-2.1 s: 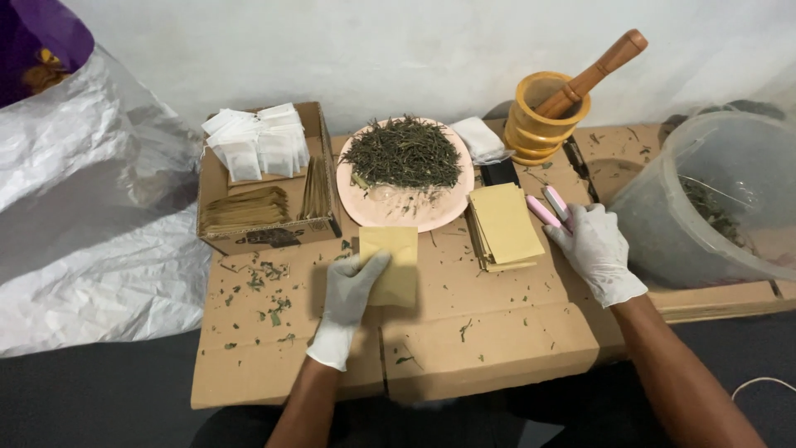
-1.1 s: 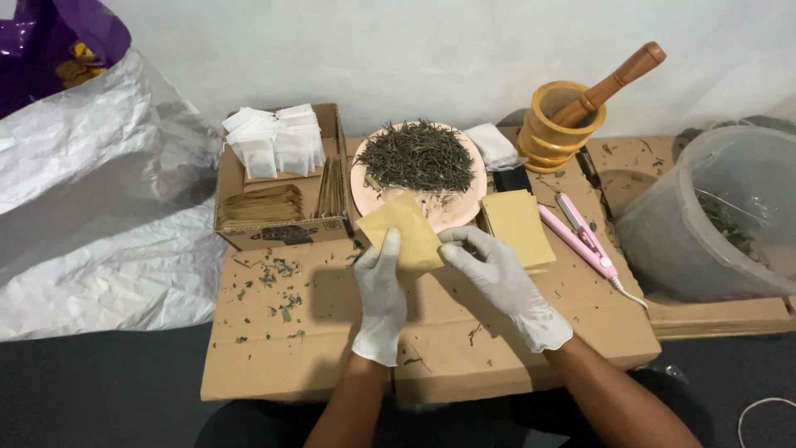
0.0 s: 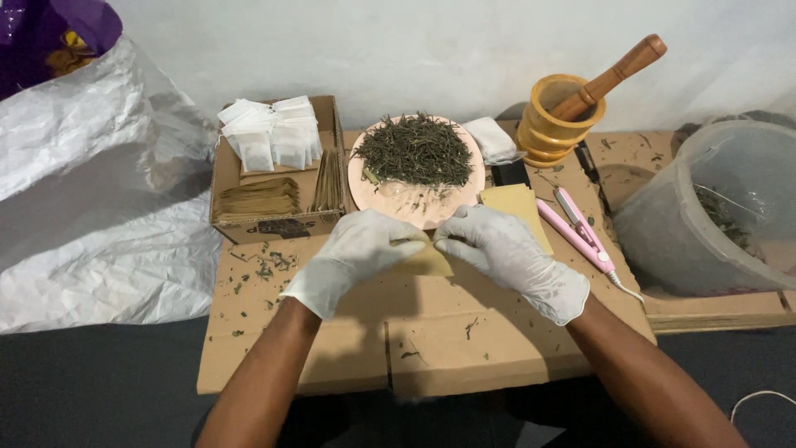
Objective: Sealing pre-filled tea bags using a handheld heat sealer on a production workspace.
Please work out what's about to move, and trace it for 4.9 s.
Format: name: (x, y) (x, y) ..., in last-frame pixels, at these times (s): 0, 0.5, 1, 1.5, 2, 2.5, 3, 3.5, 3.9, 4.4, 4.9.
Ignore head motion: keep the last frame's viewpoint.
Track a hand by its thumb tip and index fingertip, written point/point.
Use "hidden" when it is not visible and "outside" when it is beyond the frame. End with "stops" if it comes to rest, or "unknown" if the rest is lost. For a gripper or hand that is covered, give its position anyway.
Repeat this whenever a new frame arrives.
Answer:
brown paper sachet: (423, 259) (401, 245) (266, 141) (266, 159) (269, 173) (268, 177) (267, 177) (267, 177) hidden hidden hidden
left hand: (425, 244)/(432, 241) (400, 230)/(406, 226) (241, 130)/(256, 125) (244, 147)/(254, 145) (252, 165)/(257, 163) (251, 172)/(257, 163) (264, 170)/(266, 179) (248, 139)/(251, 139) (244, 153)/(241, 146) (270, 160)/(251, 150) (261, 144)/(238, 137)
right hand: (439, 248)/(444, 242) (455, 235)/(448, 218) (605, 216)/(593, 205) (597, 219)/(589, 206) (571, 241)/(558, 226) (558, 247)/(548, 235) (562, 246)/(551, 231) (565, 247)/(556, 236) stops

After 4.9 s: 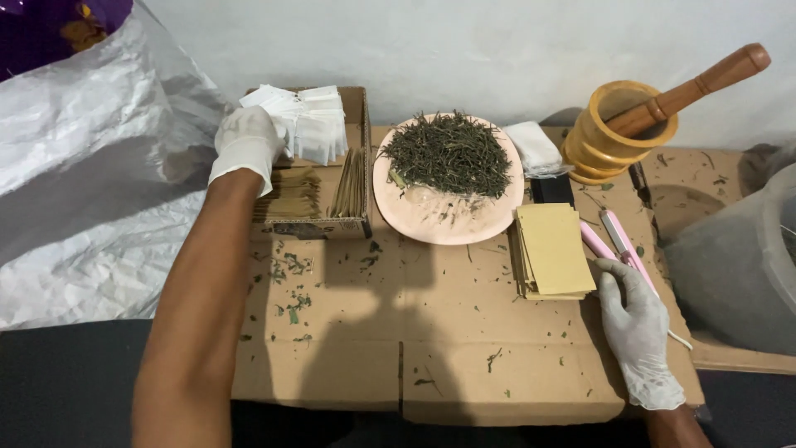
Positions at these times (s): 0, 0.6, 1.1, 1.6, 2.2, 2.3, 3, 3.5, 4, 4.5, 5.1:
white tea bag: hidden (347, 169) (452, 252) (489, 269) (481, 290) (478, 295) (471, 312) (470, 306) (479, 308) (472, 303) (473, 302)
left hand: (281, 134)/(259, 125) (340, 162)/(339, 202) (450, 259)/(436, 263) (469, 301)/(437, 318) (471, 308)/(463, 297) (470, 309)/(463, 275) (467, 324)/(450, 262) (463, 314)/(451, 262) (482, 315)/(477, 274) (471, 322)/(456, 268) (457, 310)/(458, 268)
right hand: (609, 280)/(600, 264) (604, 266)/(599, 252) (461, 283)/(468, 233) (503, 253)/(499, 243) (491, 263)/(487, 254) (488, 265)/(483, 260) (484, 288)/(478, 281) (515, 281)/(508, 260) (514, 325)/(510, 284) (465, 304)/(474, 304) (476, 307)/(482, 280)

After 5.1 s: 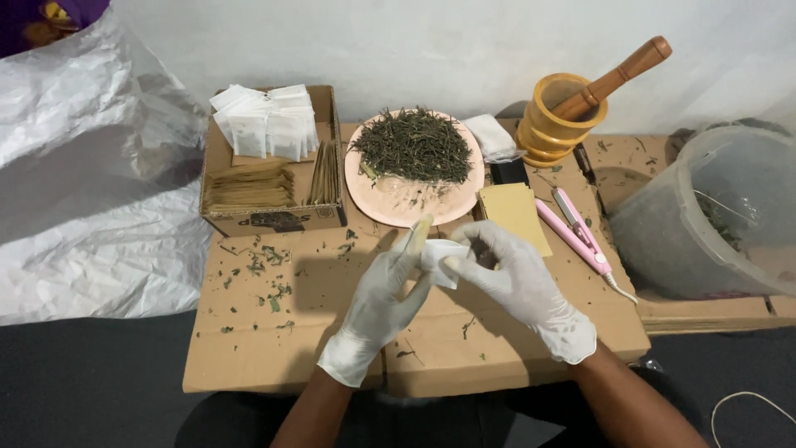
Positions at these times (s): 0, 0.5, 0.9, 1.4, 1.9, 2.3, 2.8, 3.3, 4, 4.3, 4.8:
pink handheld heat sealer: (577, 234) (577, 234) (568, 221) (592, 222) (494, 283) (482, 286) (476, 288) (461, 288) (448, 283) (447, 266) (458, 234)
white tea bag: (444, 263) (431, 259) (423, 255) (431, 264) (455, 287) (455, 292) (455, 297) hidden hidden hidden (444, 245)
left hand: (431, 274)/(428, 229) (429, 270)/(422, 234) (418, 266)/(405, 223) (425, 277)/(407, 235) (453, 293)/(450, 253) (451, 298)/(451, 258) (448, 299)/(447, 256) (437, 304)/(434, 264) (425, 297)/(425, 265) (427, 277)/(429, 246) (450, 245)/(447, 219)
right hand: (447, 266)/(451, 243) (509, 223)/(515, 198) (560, 240)/(585, 227) (591, 239)/(600, 215) (507, 303)/(501, 267) (481, 303)/(477, 275) (480, 301)/(475, 278) (471, 306)/(462, 280) (453, 298)/(449, 272) (450, 282)/(451, 260) (460, 251)/(457, 226)

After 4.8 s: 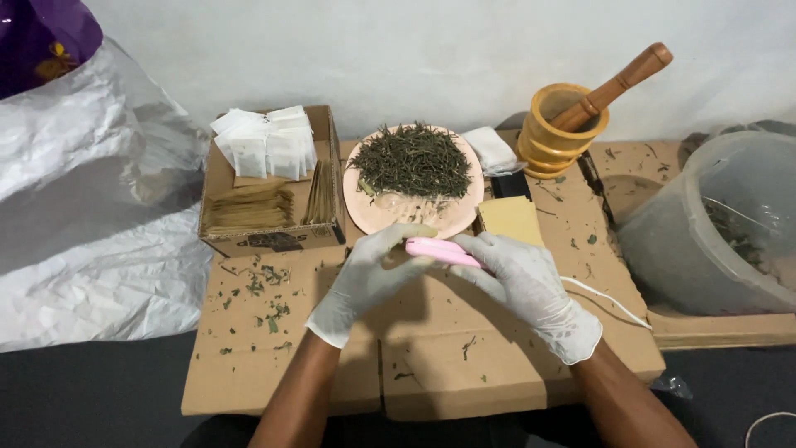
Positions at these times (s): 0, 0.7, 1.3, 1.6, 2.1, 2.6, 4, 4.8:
pink handheld heat sealer: (450, 254) (477, 242) (485, 242) (484, 238) (485, 236) (478, 243) stops
white tea bag: (435, 266) (447, 252) (450, 252) (457, 253) (454, 249) (450, 257) (454, 254) (459, 263)
left hand: (442, 266)/(438, 240) (443, 250)/(415, 196) (461, 253)/(450, 251) (466, 249)/(460, 253) (464, 251)/(454, 251) (481, 268)/(464, 245) (472, 261)/(456, 262) (454, 252)/(458, 258)
right hand: (454, 271)/(450, 245) (472, 256)/(469, 232) (475, 256)/(470, 238) (474, 255)/(472, 236) (483, 255)/(482, 228) (476, 259)/(474, 234) stops

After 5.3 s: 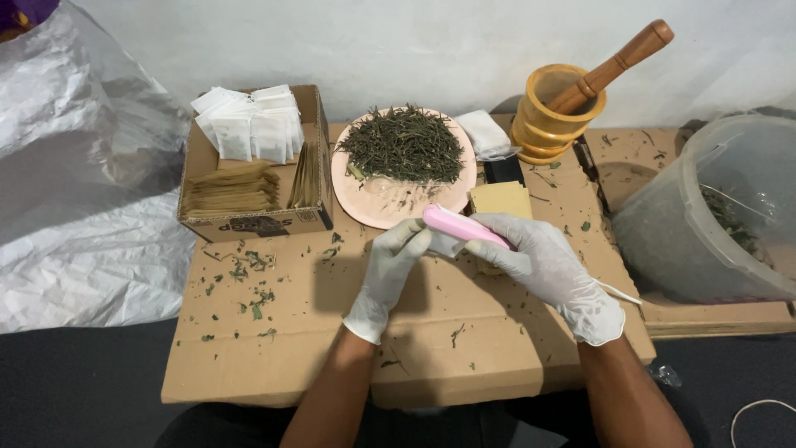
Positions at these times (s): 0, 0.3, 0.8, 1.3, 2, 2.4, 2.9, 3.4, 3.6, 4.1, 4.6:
left hand: (436, 227)/(443, 230) (436, 239)/(433, 244) (444, 243)/(435, 249) (451, 236)/(441, 249) (447, 238)/(440, 246) (447, 237)/(440, 236) (440, 235)/(432, 231) (444, 235)/(441, 230) (451, 240)/(444, 246) stops

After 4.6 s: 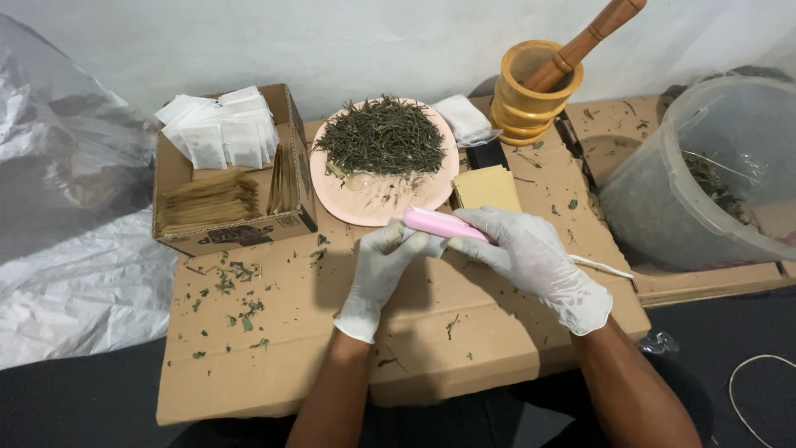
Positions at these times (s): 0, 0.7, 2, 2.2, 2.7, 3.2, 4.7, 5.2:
pink handheld heat sealer: (449, 227) (435, 236) (540, 205) (536, 207) (534, 219) stops
white tea bag: (429, 244) (422, 234) (403, 215) (400, 213) (397, 213) (396, 212) (430, 239) (436, 242)
brown paper sachet: (488, 190) (488, 190) (488, 190) (488, 190) (488, 190) (464, 221) (378, 275) (387, 279)
left hand: (437, 232)/(431, 246) (423, 225)/(421, 239) (407, 216)/(403, 224) (406, 212)/(403, 220) (403, 208)/(399, 219) (400, 208)/(399, 215) (431, 247)/(429, 249) (437, 252)/(432, 255)
right hand: (448, 243)/(446, 220) (450, 247)/(450, 213) (546, 221)/(562, 200) (544, 222)/(563, 199) (549, 211)/(565, 178) (506, 258)/(495, 214) (457, 227)/(446, 191) (422, 242)/(406, 176)

